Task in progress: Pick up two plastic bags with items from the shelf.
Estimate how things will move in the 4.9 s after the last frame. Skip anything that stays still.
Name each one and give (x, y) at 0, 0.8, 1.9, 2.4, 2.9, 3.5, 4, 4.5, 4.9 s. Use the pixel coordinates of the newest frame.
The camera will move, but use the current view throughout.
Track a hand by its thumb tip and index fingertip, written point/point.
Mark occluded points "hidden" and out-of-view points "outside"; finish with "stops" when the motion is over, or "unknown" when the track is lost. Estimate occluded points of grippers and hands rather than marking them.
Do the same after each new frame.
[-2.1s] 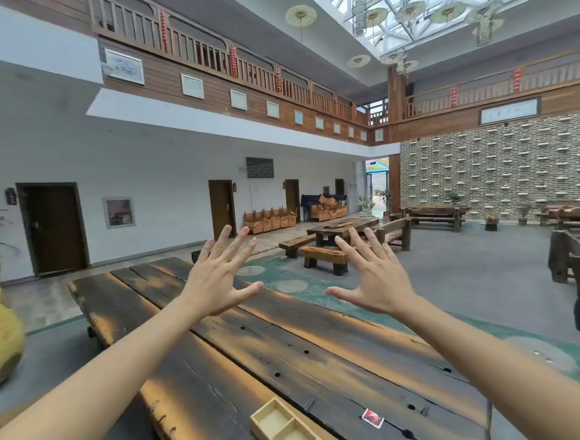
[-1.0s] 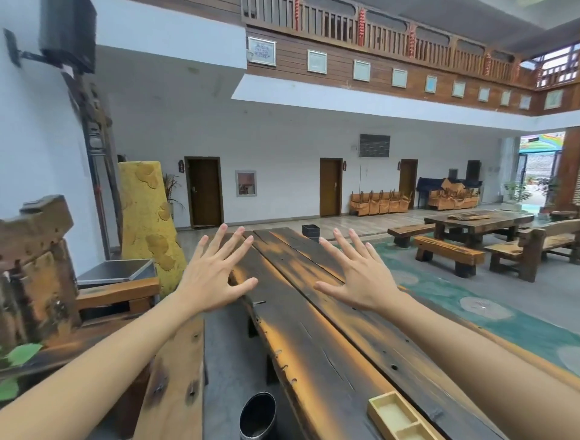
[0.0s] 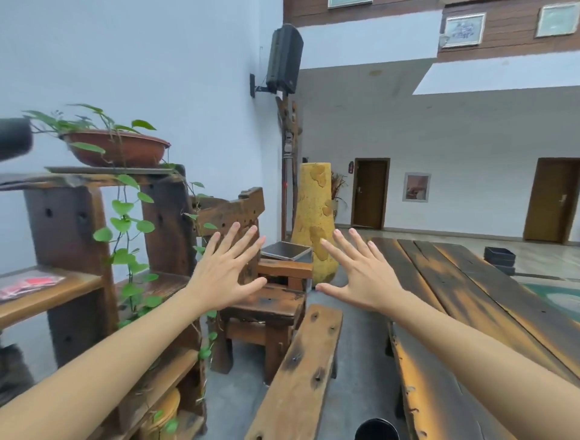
clear zip bag for red packets: (27, 284) (27, 284) (27, 284) (27, 284) (25, 287) (26, 284) (33, 269) (54, 252) (77, 268)
bunch of red packets: (27, 287) (27, 287) (27, 287) (27, 287) (31, 292) (30, 289) (38, 281) (47, 265) (72, 286)
left hand: (265, 276)/(263, 235) (98, 283)/(96, 243) outside outside outside outside outside outside outside
right hand: (316, 281)/(322, 236) (155, 275)/(161, 233) (48, 270)/(35, 246) (22, 273)/(11, 263) (15, 289)/outside (8, 289)/(0, 287) (5, 253)/(21, 262) (34, 231)/(43, 246) (59, 244)/(56, 261)

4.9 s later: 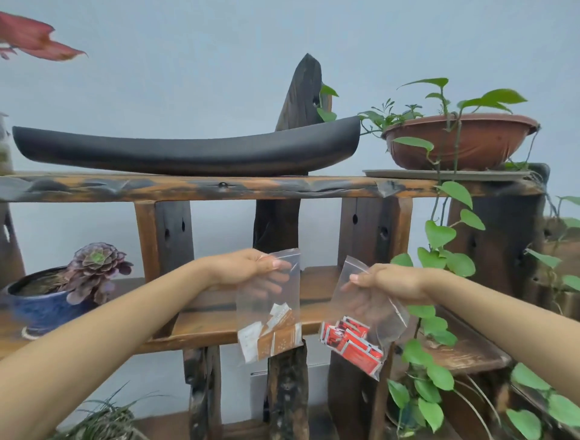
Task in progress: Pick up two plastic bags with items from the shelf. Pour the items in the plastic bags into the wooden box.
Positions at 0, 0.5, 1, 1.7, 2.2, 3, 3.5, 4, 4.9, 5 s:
clear zip bag for brown packets: (269, 307) (281, 387) outside outside hidden hidden hidden hidden hidden hidden
clear zip bag for red packets: (364, 318) (380, 395) outside hidden hidden hidden hidden hidden hidden hidden
bunch of brown and white packets: (270, 334) (284, 419) outside outside hidden hidden hidden hidden hidden hidden
bunch of red packets: (353, 345) (362, 415) outside outside hidden hidden hidden hidden hidden hidden
left hand: (279, 264)/(290, 269) (295, 325)/(310, 330) (364, 425)/(386, 434) outside unknown
right hand: (353, 276)/(345, 296) (391, 341)/(373, 357) outside unknown

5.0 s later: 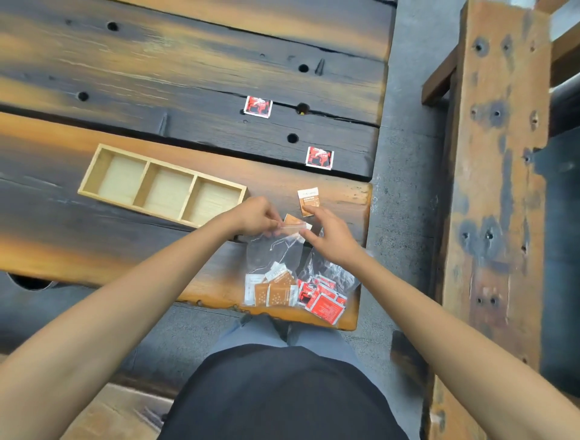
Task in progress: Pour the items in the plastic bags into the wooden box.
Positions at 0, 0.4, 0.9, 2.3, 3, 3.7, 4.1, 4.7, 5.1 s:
clear zip bag for brown packets: (273, 267) (271, 274) (232, 262) (210, 256) (206, 284) (199, 233) (216, 227) (213, 233) (212, 219)
bunch of brown and white packets: (271, 288) (270, 289) (226, 275) (221, 258) (217, 271) (216, 244) (227, 255) (231, 247) (220, 208)
left hand: (277, 225)/(277, 232) (275, 243)/(276, 248) (225, 257)/(227, 254) (184, 247)/(179, 240) (178, 265)/(191, 259) (52, 201)/(85, 181) (170, 260)/(185, 251) (183, 257)/(196, 255) (178, 246)/(187, 241)
right hand: (301, 230)/(305, 207) (291, 235)/(287, 228) (252, 243)/(260, 232) (223, 247)/(220, 255) (265, 258)/(252, 240) (188, 272)/(177, 253) (202, 259)/(209, 236) (202, 234)/(197, 249) (204, 230)/(206, 235)

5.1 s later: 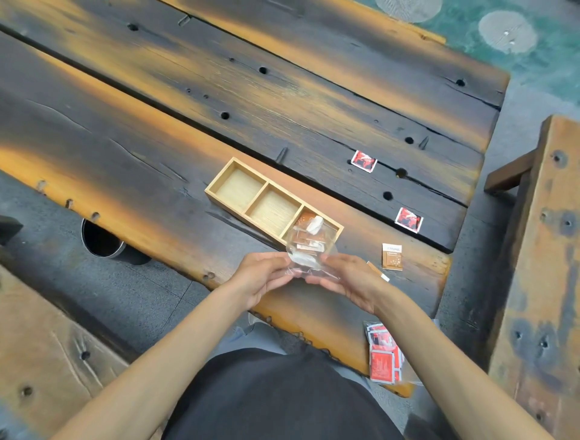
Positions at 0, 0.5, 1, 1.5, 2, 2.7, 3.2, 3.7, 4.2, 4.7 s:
clear zip bag for brown packets: (311, 247) (318, 232) (317, 230) (304, 217) (209, 175) (160, 185) (167, 195) stops
left hand: (290, 264)/(294, 261) (297, 232)/(300, 227) (279, 207)/(298, 217) (255, 212)/(279, 215) (140, 171)/(169, 167) (146, 216)/(146, 204) (169, 230)/(160, 208) (255, 223)/(248, 193) (372, 248)/(365, 216) (448, 317)/(446, 285)
right hand: (319, 257)/(312, 261) (344, 229)/(336, 222) (363, 203)/(347, 211) (351, 203)/(336, 207) (233, 167)/(222, 159) (174, 203)/(175, 188) (186, 219)/(187, 200) (269, 224)/(271, 201) (387, 263)/(394, 239) (445, 323)/(454, 305)

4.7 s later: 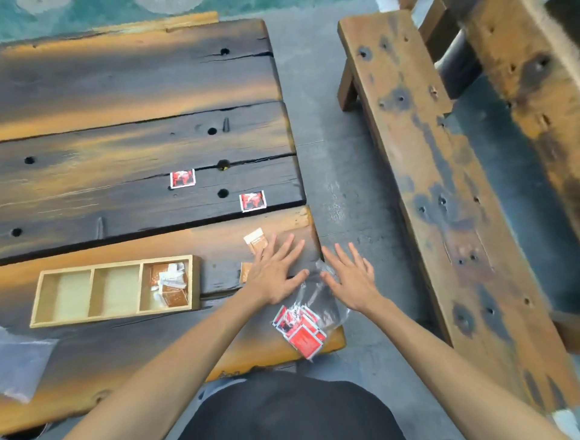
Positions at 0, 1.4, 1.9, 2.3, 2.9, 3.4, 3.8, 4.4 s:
clear zip bag for red packets: (311, 315) (289, 306) (266, 320) (266, 314) (260, 290) (256, 300) (252, 249) (212, 276)
bunch of red packets: (300, 329) (289, 318) (270, 330) (268, 305) (254, 283) (256, 279) (255, 273) (240, 294)
left hand: (308, 270)/(303, 239) (273, 309)/(273, 316) (271, 320)/(273, 321) (250, 311)/(250, 319) (241, 289)/(238, 301) (217, 293)/(217, 287) (163, 271)/(183, 253) (199, 321)/(199, 305)
right hand: (323, 270)/(325, 247) (304, 295)/(316, 280) (267, 307)/(272, 314) (283, 310)/(285, 317) (307, 285)/(302, 300) (265, 281)/(245, 272) (252, 305)/(241, 280) (223, 301)/(220, 288)

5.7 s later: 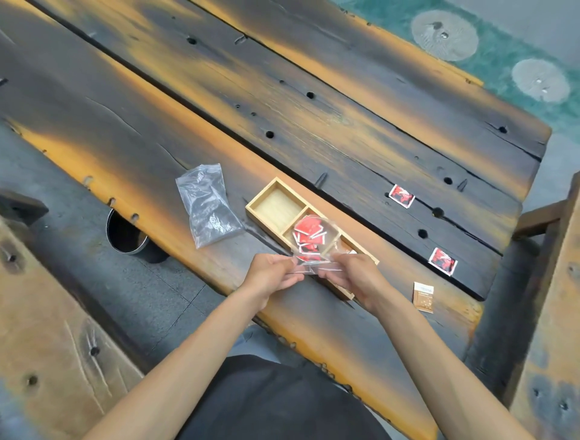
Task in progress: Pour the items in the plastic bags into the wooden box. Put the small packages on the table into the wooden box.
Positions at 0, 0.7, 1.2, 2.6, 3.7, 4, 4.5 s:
clear zip bag for red packets: (314, 246) (318, 230) (311, 204) (224, 192) (217, 172) stops
left hand: (296, 263)/(299, 265) (299, 216)/(294, 218) (287, 191)/(284, 192) (200, 208)/(204, 213) (365, 204)/(370, 176) (398, 213)/(409, 191) (402, 196)/(410, 187)
right hand: (336, 260)/(323, 264) (351, 214)/(346, 225) (342, 186)/(333, 206) (240, 198)/(246, 203) (395, 242)/(414, 228) (440, 273)/(451, 255) (440, 266)/(444, 251)

